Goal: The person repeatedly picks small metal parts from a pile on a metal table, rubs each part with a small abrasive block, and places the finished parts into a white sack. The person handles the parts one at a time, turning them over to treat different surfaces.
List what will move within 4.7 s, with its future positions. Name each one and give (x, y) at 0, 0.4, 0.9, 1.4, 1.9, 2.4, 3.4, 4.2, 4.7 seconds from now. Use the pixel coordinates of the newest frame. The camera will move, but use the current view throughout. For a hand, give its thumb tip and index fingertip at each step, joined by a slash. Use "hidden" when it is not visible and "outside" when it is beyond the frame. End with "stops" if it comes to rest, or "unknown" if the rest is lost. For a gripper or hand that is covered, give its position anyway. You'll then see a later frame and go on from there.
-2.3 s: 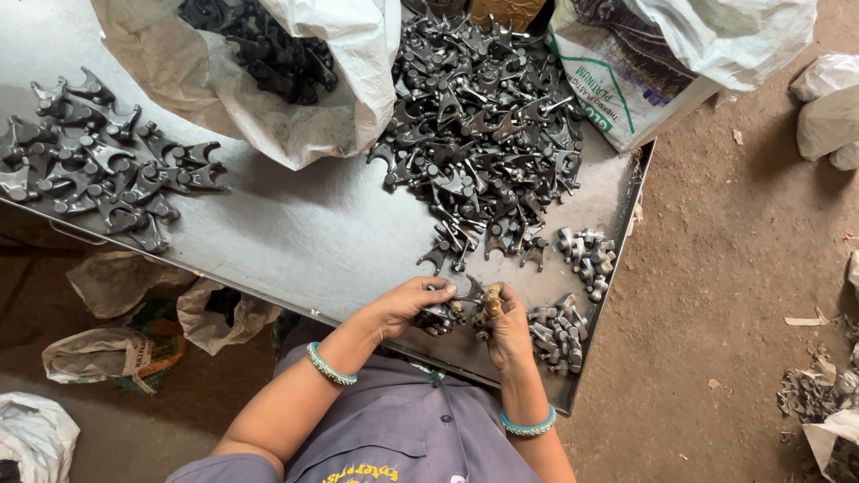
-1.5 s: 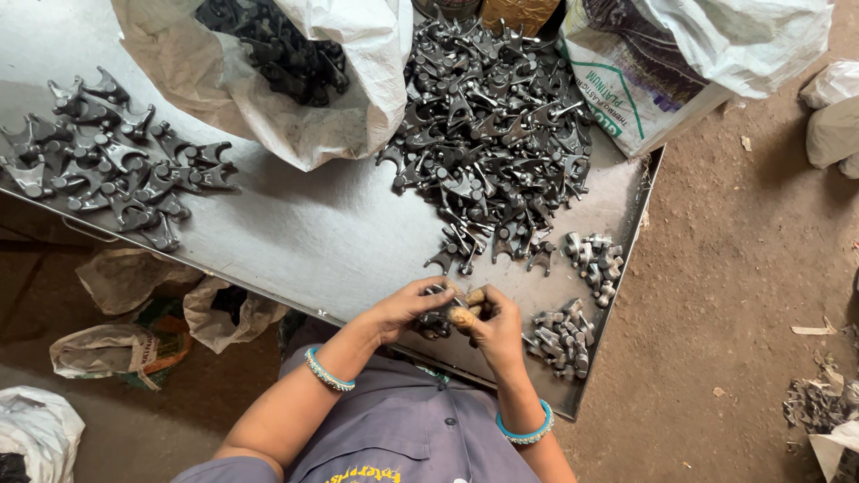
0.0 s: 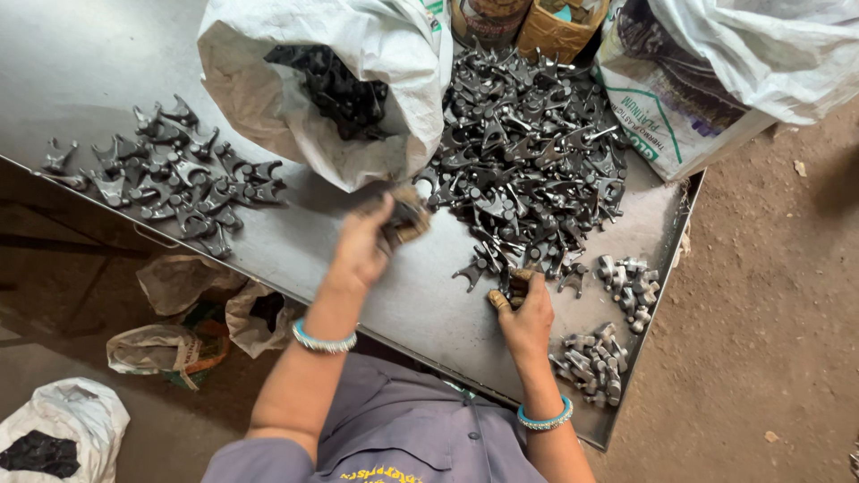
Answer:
metal fork part: hidden (459, 284) (343, 233) hidden hidden hidden hidden hidden hidden
metal fork part: (514, 284) (509, 290) (510, 298) (506, 310) (500, 317) (500, 319) (479, 309) (463, 285) (459, 293)
left hand: (391, 191)/(405, 190) (447, 272)/(464, 271) (331, 223)/(342, 213) (380, 228)/(370, 208) (482, 300)/(489, 293) (483, 305)/(489, 301) (461, 281)/(474, 300) (475, 300)/(477, 270) (485, 300)/(488, 284)
right hand: (492, 292)/(519, 276) (493, 294)/(519, 279) (504, 313)/(528, 301) (536, 311)/(516, 302) (528, 314)/(514, 311) (526, 323)/(511, 313) (491, 329)/(491, 312) (515, 326)/(517, 312) (517, 335)/(541, 296)

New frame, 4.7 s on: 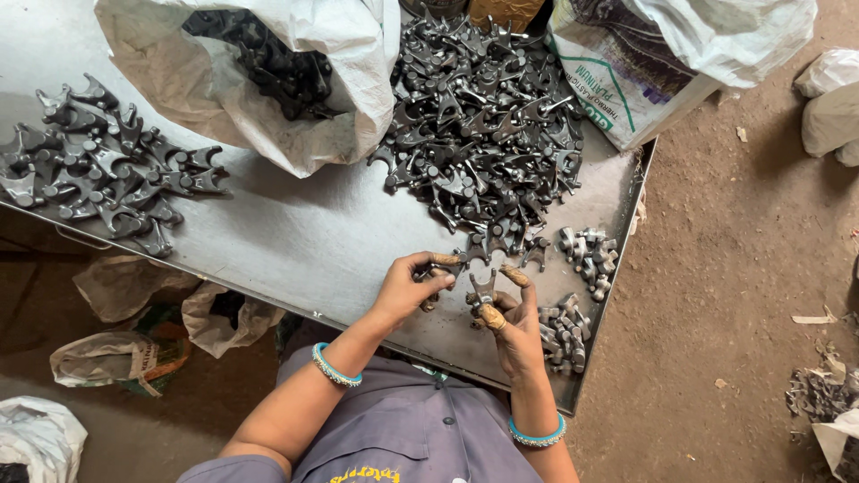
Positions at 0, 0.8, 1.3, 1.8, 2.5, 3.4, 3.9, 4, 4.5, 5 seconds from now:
metal fork part: (425, 275) (216, 216) hidden hidden hidden hidden hidden hidden hidden hidden
metal fork part: hidden (453, 263) (472, 291) (472, 292) hidden hidden hidden hidden hidden hidden
bunch of metal forks: hidden hidden hidden (441, 312) (426, 286) (411, 266) (426, 286) (427, 288) (401, 275) (265, 107)
metal fork part: hidden hidden hidden hidden (491, 275) (465, 289) (480, 298) (478, 299) (463, 272) hidden
left hand: (452, 280)/(455, 263) (195, 213)/(198, 213) (392, 243)/(397, 235) (459, 286)/(459, 290) (416, 239)/(445, 272) (396, 218)/(422, 245) (432, 251)/(443, 274) (432, 251)/(443, 273) (395, 233)/(421, 251) (318, 127)/(241, 102)
right hand: (486, 311)/(507, 271) (432, 278)/(453, 250) (473, 303)/(492, 275) (487, 300)/(498, 270) (468, 269)/(475, 255) (451, 299)/(469, 279) (496, 297)/(487, 275) (496, 294)/(485, 274) (438, 275)/(454, 259) (445, 236)/(457, 221)

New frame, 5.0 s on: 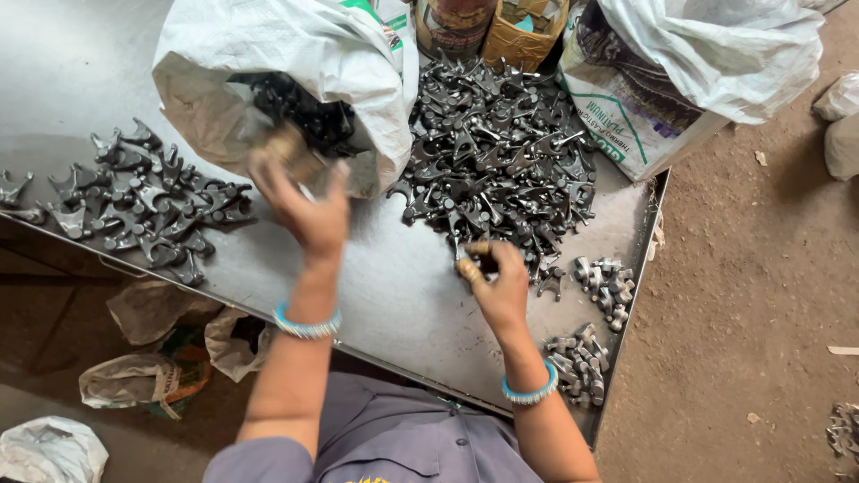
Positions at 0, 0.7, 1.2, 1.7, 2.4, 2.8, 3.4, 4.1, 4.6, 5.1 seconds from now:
metal fork part: hidden hidden (470, 299) (480, 326) (462, 310) (463, 305) (470, 310) (466, 299) (468, 311) (471, 302)
left hand: (341, 162)/(271, 141) (435, 269)/(426, 227) (444, 303)/(441, 281) (467, 317)/(472, 307) (449, 293)/(452, 296) (448, 298)/(452, 296) (458, 319)/(455, 309) (443, 292)/(448, 290) (454, 306)/(456, 303) (456, 299)/(459, 297)
right hand: (461, 264)/(472, 249) (455, 240)/(457, 225) (479, 319)/(509, 295) (496, 326)/(488, 317) (498, 329)/(497, 324) (467, 323)/(484, 309) (474, 317)/(487, 305) (478, 320)/(492, 308) (476, 318)/(493, 311) (489, 316)/(501, 306)

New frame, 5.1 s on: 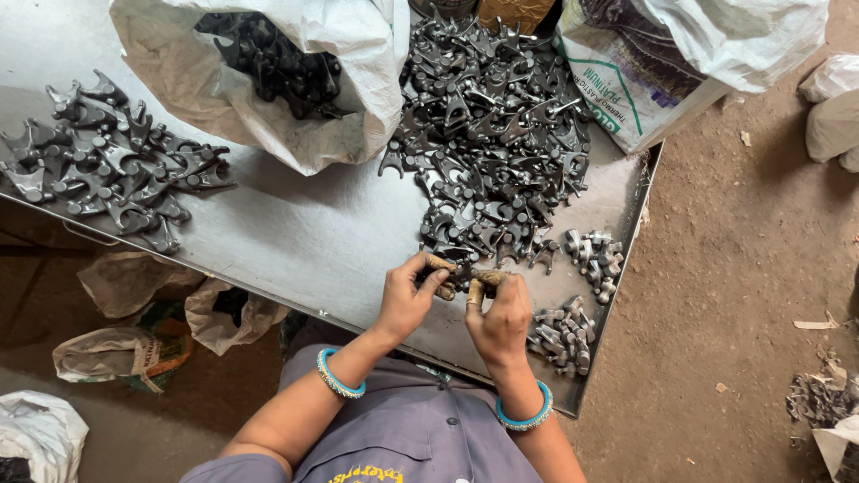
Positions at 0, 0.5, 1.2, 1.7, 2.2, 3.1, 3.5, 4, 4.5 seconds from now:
metal fork part: (460, 275) (459, 279) (414, 282) (154, 223) hidden hidden hidden hidden hidden
metal fork part: hidden hidden (485, 279) (481, 286) (449, 291) hidden hidden hidden hidden
metal fork part: hidden hidden hidden hidden hidden (476, 288) (469, 289) (466, 294) (399, 277)
left hand: (445, 271)/(448, 270) (444, 269)/(449, 267) (414, 270)/(421, 268) (145, 204)/(135, 204) (453, 303)/(442, 270) (397, 246)/(392, 229) (455, 286)/(459, 272) (455, 281)/(451, 288) (408, 254)/(408, 259)
right hand: (478, 289)/(491, 279) (502, 280)/(517, 269) (448, 295)/(454, 290) (487, 297)/(500, 280) (448, 313)/(471, 287) (498, 304)/(503, 276) (495, 303)/(498, 275) (494, 290)/(477, 284) (444, 288)/(448, 262)

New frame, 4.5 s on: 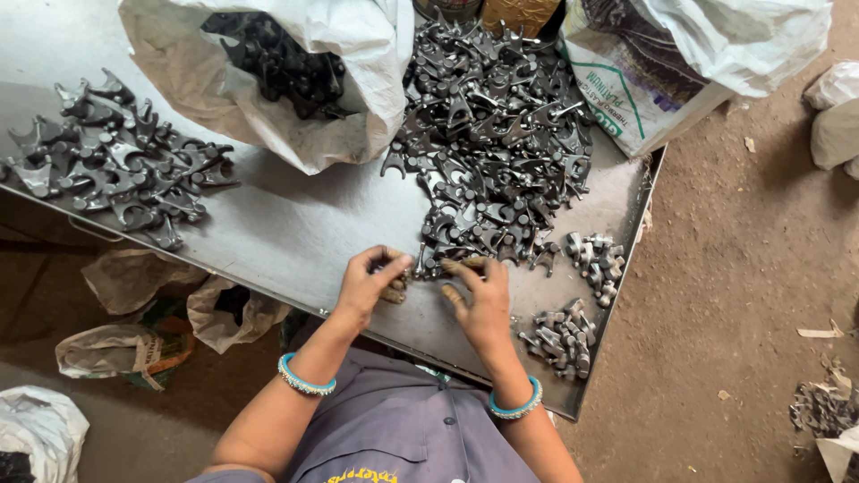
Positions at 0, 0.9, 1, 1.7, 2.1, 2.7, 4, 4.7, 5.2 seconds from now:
metal fork part: hidden (467, 310) (469, 307) (272, 229) hidden hidden hidden hidden hidden
metal fork part: hidden (434, 237) (433, 236) (395, 209) (395, 209) (400, 214) hidden hidden hidden
metal fork part: hidden hidden hidden hidden (444, 267) (433, 255) (486, 298) hidden hidden
bunch of metal forks: hidden hidden hidden hidden hidden hidden (451, 299) (395, 275) (435, 300)
metal fork part: hidden hidden hidden hidden hidden hidden hidden (447, 281) (470, 290)
left hand: (409, 255)/(409, 260) (457, 251)/(431, 225) (456, 251)/(431, 225) (258, 198)/(261, 206) (334, 206)/(338, 206) (410, 224)/(412, 195) (474, 290)/(477, 275) (400, 250)/(404, 252) (460, 277)/(455, 282)
right hand: (445, 289)/(448, 264) (473, 317)/(493, 292) (473, 316)/(491, 294) (426, 272)/(438, 231) (437, 292)/(444, 280) (422, 276)/(427, 261) (500, 300)/(490, 296) (452, 291)/(459, 270) (494, 287)/(478, 278)

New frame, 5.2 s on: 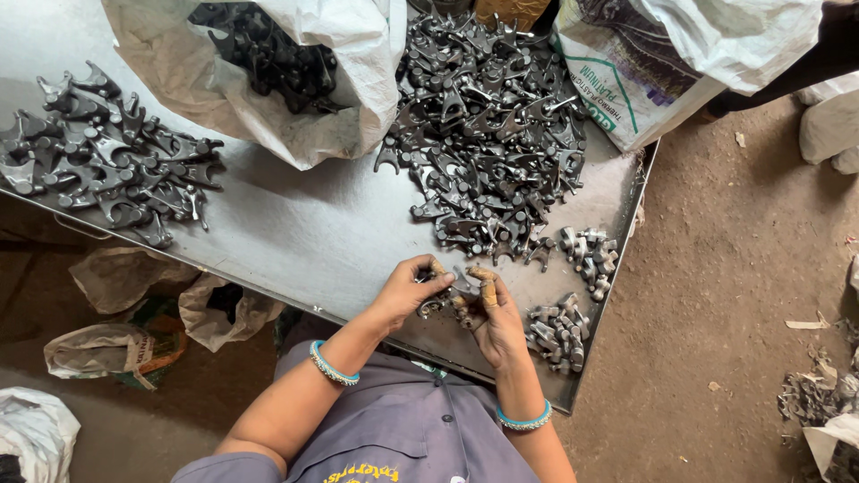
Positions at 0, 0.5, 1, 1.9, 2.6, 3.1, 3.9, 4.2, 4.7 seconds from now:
bunch of metal forks: (429, 295) (430, 302) (402, 230) (426, 284) (432, 309) (435, 308) (420, 304) (321, 144) hidden
metal fork part: hidden hidden (450, 229) (488, 286) (476, 293) (472, 294) hidden hidden hidden
left hand: (455, 273)/(449, 278) (457, 271)/(449, 288) (433, 230)/(424, 208) (455, 279)/(450, 278) (452, 289)/(448, 296) (454, 288)/(452, 294) (420, 269)/(436, 280) (287, 106)/(318, 108) (419, 231)/(412, 212)
right hand: (489, 282)/(472, 273) (488, 277)/(474, 282) (447, 240)/(456, 212) (504, 298)/(508, 267) (491, 307)/(497, 274) (486, 303)/(486, 273) (442, 308)/(457, 281) (449, 301)/(453, 274) (482, 305)/(485, 281)

